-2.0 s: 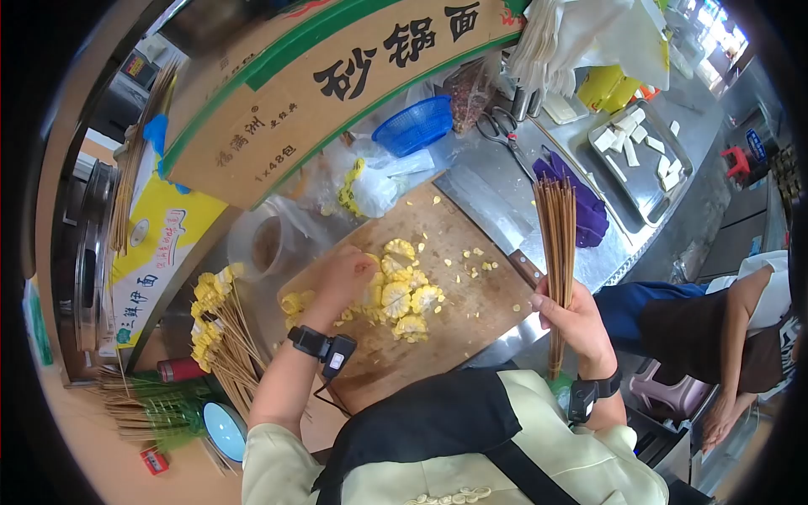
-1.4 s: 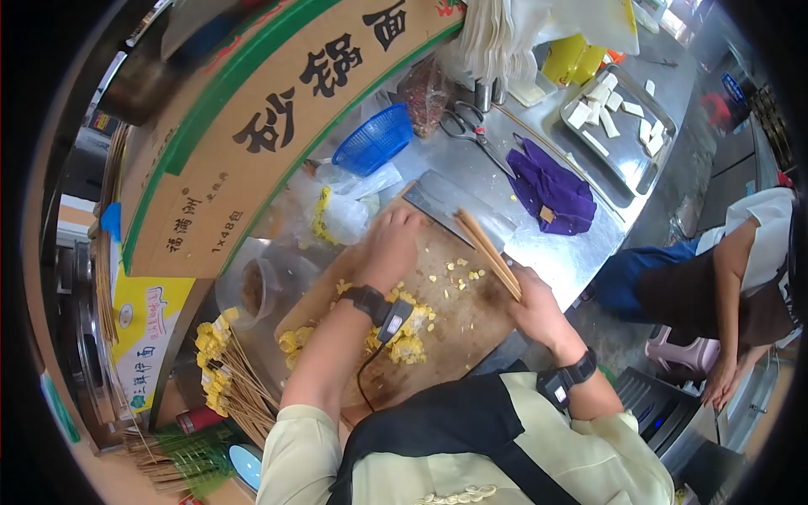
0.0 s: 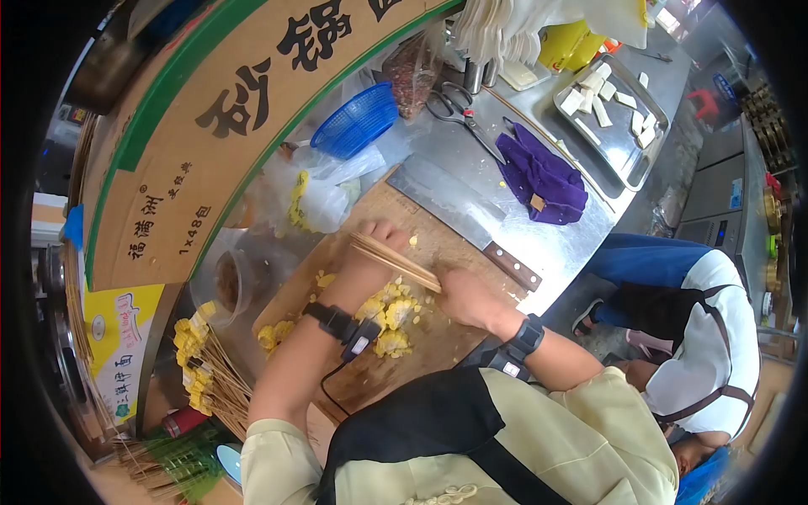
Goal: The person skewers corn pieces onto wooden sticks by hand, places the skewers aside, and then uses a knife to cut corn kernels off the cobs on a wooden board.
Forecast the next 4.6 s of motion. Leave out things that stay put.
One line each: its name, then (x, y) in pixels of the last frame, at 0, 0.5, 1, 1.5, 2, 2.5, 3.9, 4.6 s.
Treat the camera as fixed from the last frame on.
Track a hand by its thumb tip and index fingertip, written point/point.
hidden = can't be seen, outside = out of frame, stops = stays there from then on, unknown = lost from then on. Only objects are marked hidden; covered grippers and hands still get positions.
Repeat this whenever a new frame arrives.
bundle of wooden skewers: (417, 273) (487, 273) (377, 250) (445, 340) (443, 399) (407, 417) (393, 430) (396, 431)
yellow corn piece: hidden hidden hidden (364, 343) (333, 364) (314, 403) (330, 388) (331, 387)
left hand: (390, 250)/(403, 240) (453, 330)/(460, 325) (330, 337)/(329, 329) (375, 372)/(372, 358) (346, 372)/(327, 363) (320, 412)/(312, 393) (319, 393)/(324, 380) (318, 394)/(327, 378)
right hand: (439, 293)/(436, 278) (481, 301)/(476, 291) (402, 267)/(399, 249) (444, 352)/(444, 361) (448, 417)/(448, 411) (420, 437)/(420, 430) (399, 448)/(404, 445) (402, 448)/(407, 446)

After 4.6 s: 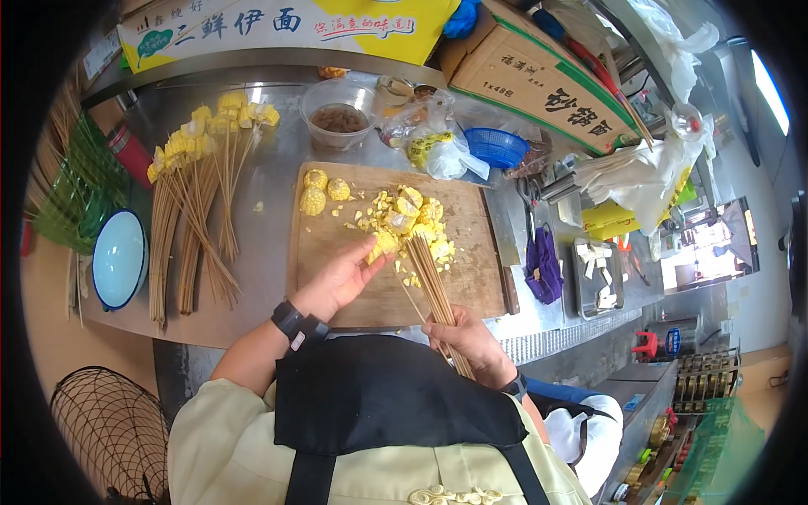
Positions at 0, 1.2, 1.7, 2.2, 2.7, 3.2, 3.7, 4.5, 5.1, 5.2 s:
bundle of wooden skewers: (439, 304) (458, 297) (462, 299) (447, 296) (452, 295) (454, 293) (452, 293) (463, 291) (471, 287) (468, 287)
yellow corn piece: (381, 245) (427, 284) (417, 278) (412, 277) (420, 272) (422, 271) (421, 272) hidden hidden hidden
yellow corn piece: hidden (398, 209) (379, 217) (392, 238) (398, 236) (397, 230) (393, 226) (427, 261) (434, 269) (429, 270)
left hand: (371, 239)/(379, 239) (398, 235)/(399, 217) (381, 222)/(383, 209) (381, 223)/(400, 225) (390, 228)/(402, 226) (387, 224)/(396, 222) (387, 226)/(391, 215) (426, 263)/(431, 256) (407, 216)/(406, 201) (403, 220)/(399, 213)
right hand: (424, 328)/(426, 330) (446, 324)/(450, 309) (450, 321)/(448, 314) (439, 309)/(436, 303) (438, 311)/(440, 303) (435, 312)/(441, 301) (435, 312)/(439, 304) (447, 305)/(448, 296) (459, 303)/(457, 294) (454, 302)/(453, 293)

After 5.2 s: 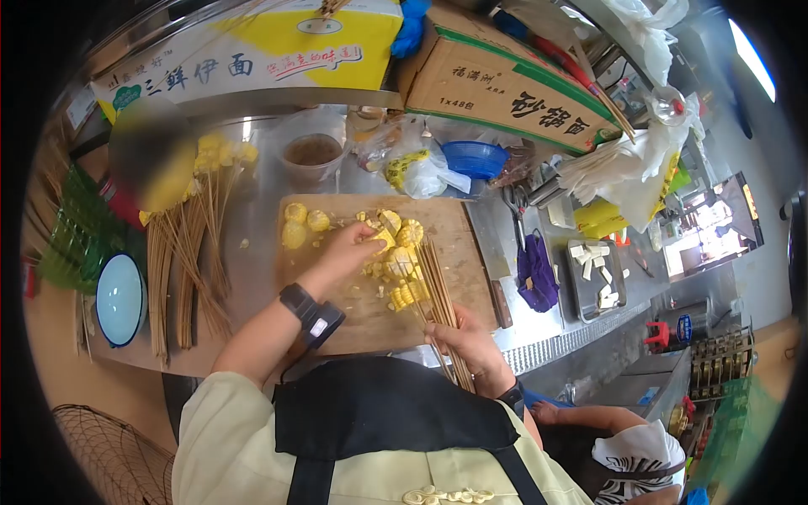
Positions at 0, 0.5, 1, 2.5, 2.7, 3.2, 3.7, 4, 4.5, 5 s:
bundle of wooden skewers: (443, 311) (429, 315) (429, 321) (451, 309) (442, 314) (434, 326) (427, 325) (428, 325) (438, 320) (465, 315)
yellow corn piece: (403, 297) (388, 305) (388, 308) hidden hidden hidden hidden hidden hidden hidden
yellow corn piece: (381, 241) (361, 259) (374, 269) (415, 296) (404, 305) (396, 317) (390, 319) (391, 318) (412, 322) hidden
yellow corn piece: (390, 221) (390, 221) (390, 221) (372, 234) (354, 249) (365, 270) (358, 269) (375, 281) (404, 300) (426, 293)
left hand: (380, 246)/(376, 239) (353, 251)/(362, 247) (376, 273)/(381, 256) (372, 237)/(367, 222) (349, 244)/(355, 233) (355, 256)/(367, 255) (359, 266)/(363, 256) (383, 290)/(381, 271) (407, 296)/(406, 284) (406, 265)/(398, 248)
right hand: (429, 327)/(429, 318) (412, 337)/(416, 330) (412, 343)/(415, 335) (434, 326)/(433, 310) (426, 332)/(424, 314) (416, 346)/(414, 328) (410, 347)/(409, 328) (410, 348)/(414, 337) (423, 334)/(421, 321) (451, 328)/(448, 311)

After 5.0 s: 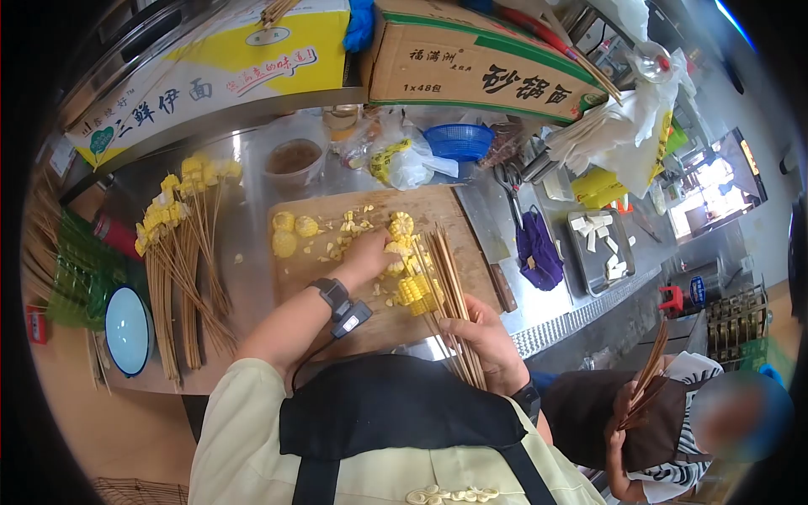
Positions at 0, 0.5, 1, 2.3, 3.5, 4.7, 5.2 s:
bundle of wooden skewers: (457, 307) (438, 305) (426, 315) (420, 319) (441, 310) (422, 314) (421, 318)
yellow corn piece: (413, 289) (396, 298) (386, 307) (385, 310) hidden hidden hidden
yellow corn piece: (398, 249) (356, 235) (351, 261) (370, 283) (395, 299) (380, 310) (379, 312)
yellow corn piece: hidden hidden hidden hidden (371, 257) (335, 260) (350, 261)
left hand: (398, 260)/(389, 243) (365, 243)/(356, 233) (336, 250)/(353, 241) (368, 284)/(373, 270) (369, 257)/(370, 249) (323, 261)/(330, 244) (337, 260)/(347, 248)
right hand: (443, 323)/(439, 304) (423, 332)/(422, 316) (409, 339)/(407, 325) (405, 345)/(406, 329) (424, 328)/(423, 309) (405, 340)/(402, 319) (403, 342)/(401, 318)

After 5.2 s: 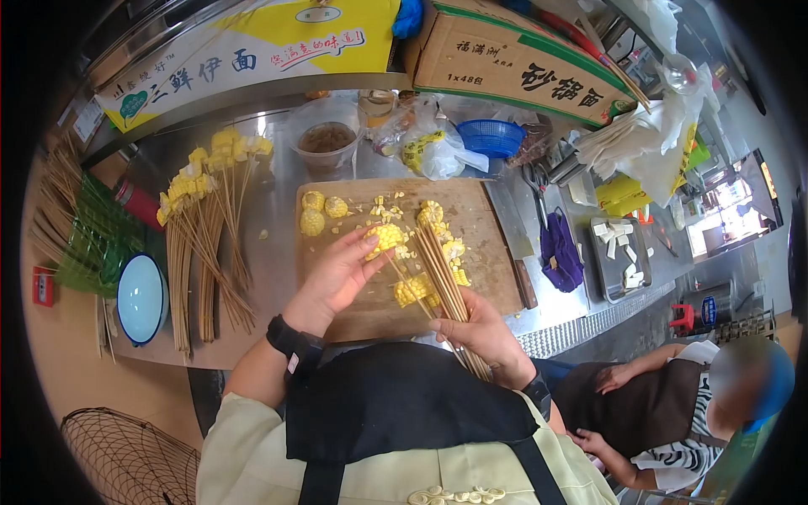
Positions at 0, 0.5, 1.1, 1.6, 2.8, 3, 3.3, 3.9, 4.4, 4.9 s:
bundle of wooden skewers: (451, 300) (451, 301) (453, 300) (478, 286) (451, 298) (450, 299) (451, 301) (477, 287) (470, 280) (449, 296)
yellow corn piece: (384, 240) (385, 240) (414, 267) (441, 278) (420, 295) (419, 296) (420, 295) hidden hidden hidden
yellow corn piece: (431, 213) (431, 213) (431, 213) (431, 213) (389, 236) (386, 238) (401, 256) (435, 271) (432, 264) (411, 279)
yellow corn piece: hidden hidden hidden hidden (435, 209) (435, 209) (435, 209) (435, 209) (426, 200) (380, 223)
left hand: (372, 237)/(382, 227) (372, 236)/(380, 228) (414, 265)/(419, 258) (413, 227)/(421, 215) (375, 229)/(386, 228) (381, 236)/(385, 229) (407, 262)/(406, 252) (416, 210)/(416, 205) (435, 210)/(431, 197) (363, 220)/(377, 217)
right hand: (431, 323)/(431, 300) (432, 325)/(431, 301) (437, 324)/(436, 304) (465, 300)/(464, 282) (435, 321)/(439, 319) (433, 325)/(437, 321) (434, 325)/(438, 320) (467, 310)/(459, 301) (458, 309)/(454, 295) (434, 320)/(432, 302)

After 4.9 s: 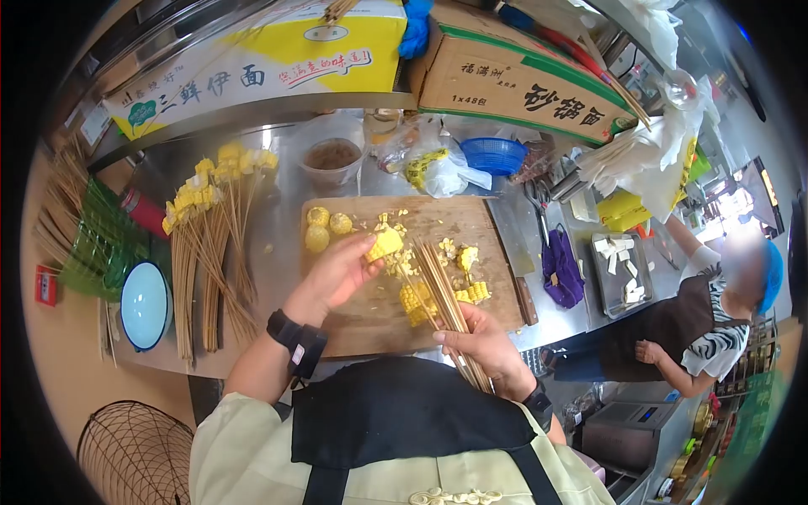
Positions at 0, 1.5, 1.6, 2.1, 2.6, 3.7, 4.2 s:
bundle of wooden skewers: (451, 314) (463, 317) (471, 313) (480, 300) (469, 312) (447, 323) (436, 321)
yellow corn piece: (385, 244) (426, 291) (442, 285) (467, 266) (433, 285) (395, 304) (388, 305)
yellow corn piece: (467, 258) (467, 258) (467, 258) (474, 278) (400, 231) (378, 257) (379, 262)
left hand: (368, 239)/(381, 236) (431, 249)/(440, 240) (444, 253)/(463, 243) (477, 266)/(504, 271) (411, 243)/(410, 222) (365, 263)/(377, 249) (363, 269)/(373, 259)
right hand: (435, 338)/(434, 320) (455, 341)/(451, 331) (464, 337)/(458, 329) (476, 322)/(471, 319) (467, 334)/(456, 330) (431, 343)/(435, 342) (423, 345)/(430, 347)

